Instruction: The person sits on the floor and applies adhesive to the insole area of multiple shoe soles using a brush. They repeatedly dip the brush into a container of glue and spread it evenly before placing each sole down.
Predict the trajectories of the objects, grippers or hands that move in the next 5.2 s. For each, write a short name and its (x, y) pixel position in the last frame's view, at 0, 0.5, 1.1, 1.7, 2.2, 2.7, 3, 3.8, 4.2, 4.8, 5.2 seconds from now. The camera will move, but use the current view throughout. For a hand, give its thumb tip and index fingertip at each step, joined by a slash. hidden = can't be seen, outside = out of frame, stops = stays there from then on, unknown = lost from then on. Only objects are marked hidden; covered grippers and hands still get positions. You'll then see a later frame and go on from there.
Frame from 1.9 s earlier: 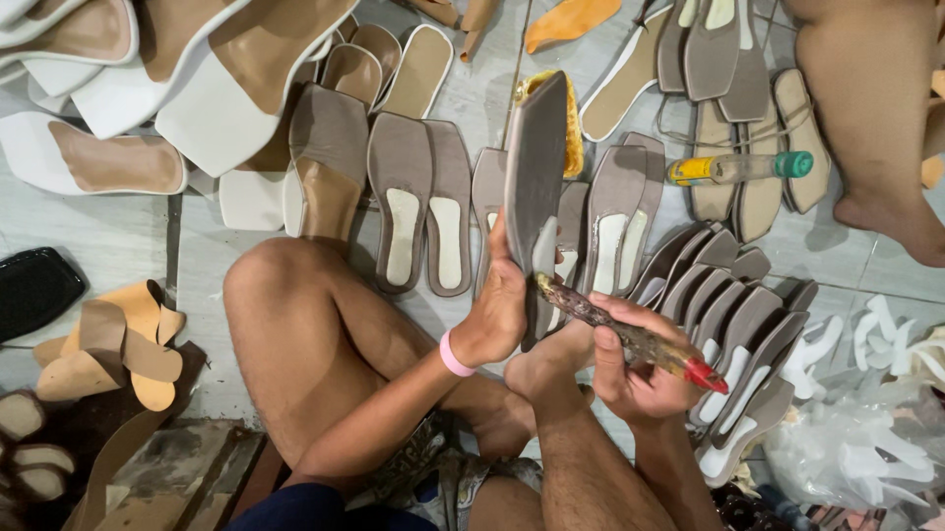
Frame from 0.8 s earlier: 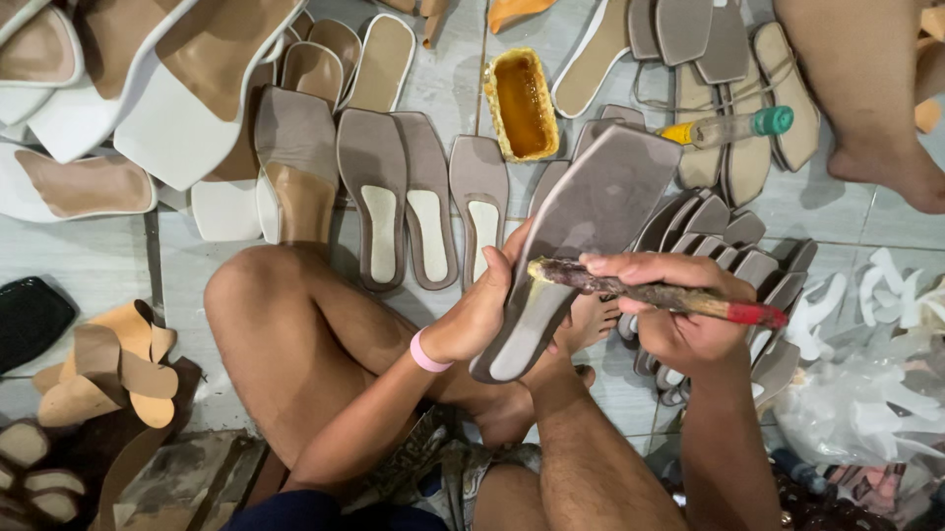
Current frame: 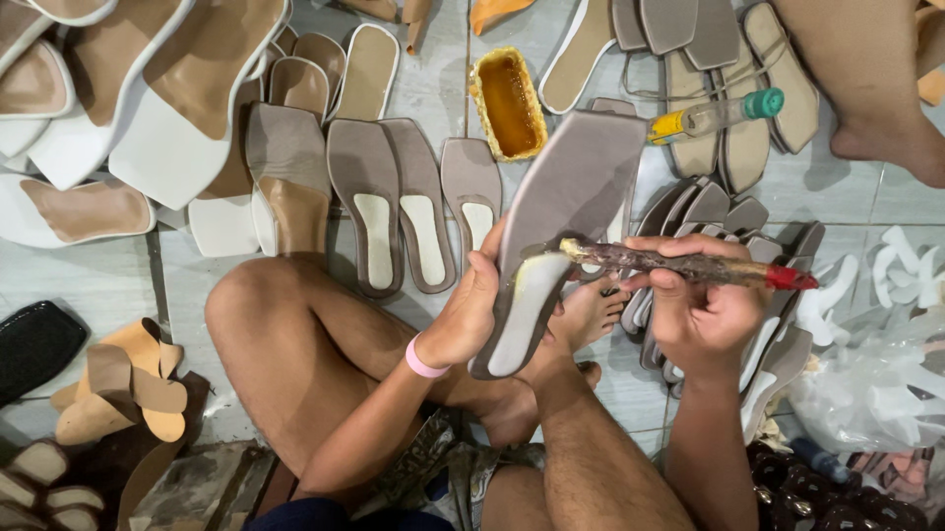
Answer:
taupe insole with white heel pad: (557, 239) (512, 207) (509, 208) (517, 198) (518, 199) (498, 188) (478, 169) (481, 156) (497, 166) (506, 172) (530, 176)
glue brush with red-tipped handle: (690, 265) (633, 299) (660, 256) (663, 298) (616, 285) (600, 320) (599, 351) (599, 378) (627, 381) (684, 376) (703, 295)
left hand: (473, 259)/(529, 206) (440, 238)/(495, 191) (425, 225)/(531, 212) (465, 244)/(503, 196) (485, 262)/(490, 188) (465, 250)/(477, 180) (436, 227)/(469, 168) (414, 190)/(507, 159) (421, 181)/(541, 177) (430, 184)/(554, 192) (447, 204)/(555, 195)
right hand: (653, 266)/(668, 244) (611, 295)/(612, 280) (630, 247)/(640, 234) (634, 289)/(648, 273) (586, 276)/(612, 256) (568, 318)/(591, 296) (573, 353)/(584, 320) (579, 398)/(579, 362) (593, 376)/(613, 352) (631, 361)/(646, 341) (665, 290)/(693, 269)

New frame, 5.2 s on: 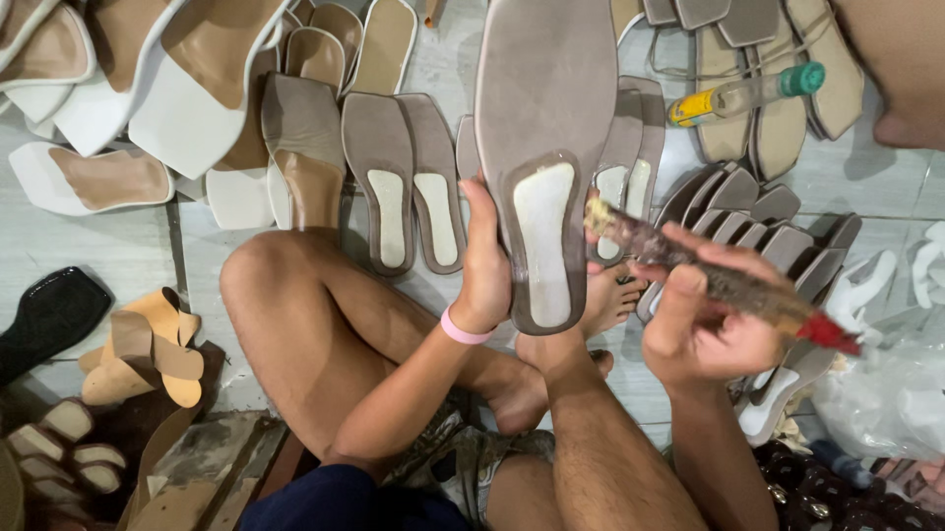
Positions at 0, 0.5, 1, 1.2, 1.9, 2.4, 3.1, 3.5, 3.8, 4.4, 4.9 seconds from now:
taupe insole with white heel pad: (545, 153) (587, 179) (591, 186) (594, 183) (526, 161) (525, 160) (530, 162) (534, 162) (548, 168) (578, 192) (579, 189)
glue brush with red-tipped handle: (722, 280) (664, 277) (667, 285) (697, 263) (644, 308) (680, 336) (639, 369) (603, 398) (634, 393) (662, 338) (721, 354)
left hand: (459, 180)/(571, 174) (477, 208)/(555, 164) (479, 223)/(559, 170) (475, 218)/(568, 179) (445, 179)/(547, 169) (445, 177)/(556, 178) (456, 176)/(561, 176) (461, 173)/(565, 175) (473, 175)/(576, 177) (499, 182)/(594, 194) (502, 194)/(586, 210)
right hand: (682, 273)/(713, 253) (622, 266)/(644, 242) (627, 285)/(643, 256) (653, 245)/(678, 233) (617, 305)/(628, 289) (641, 327)/(652, 309) (621, 370)/(632, 343) (596, 395)/(601, 369) (606, 391)/(613, 358) (629, 348)/(635, 312) (669, 362)/(679, 322)

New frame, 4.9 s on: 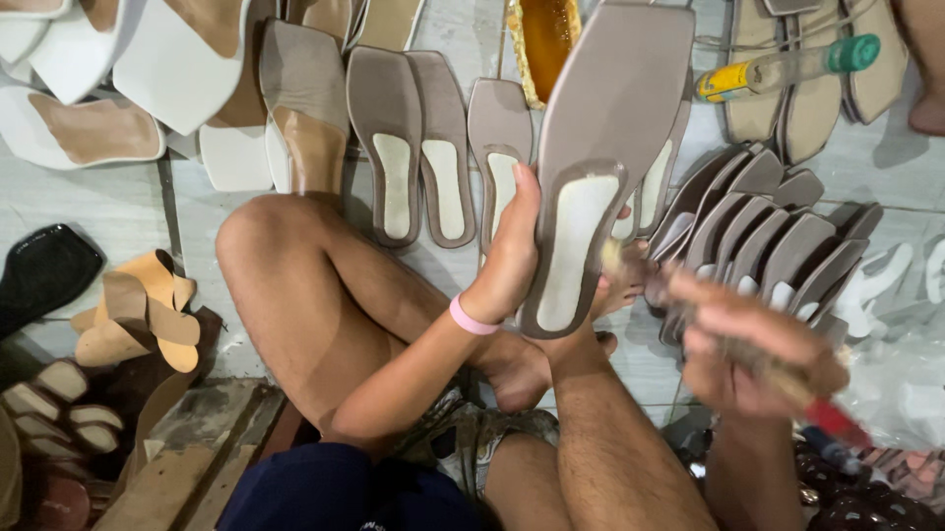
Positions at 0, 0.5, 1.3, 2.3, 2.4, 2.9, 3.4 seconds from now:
taupe insole with white heel pad: (600, 165) (593, 163) (582, 152) (583, 163) (572, 157) (597, 168) (603, 170)
glue brush with red-tipped handle: (737, 347) (601, 339) (583, 356) (582, 346) (579, 384) (621, 333) (602, 347)
left hand: (517, 167)/(604, 188) (514, 168)/(580, 167) (510, 154)/(587, 181) (509, 153)/(589, 180) (503, 149)/(587, 172) (523, 154)/(603, 183) (527, 160)/(608, 185)
right hand: (681, 351)/(695, 311) (575, 309)/(594, 301) (554, 328)/(564, 316) (558, 343)/(569, 313) (559, 371)/(566, 348) (598, 334)/(601, 313) (582, 356)/(584, 330)

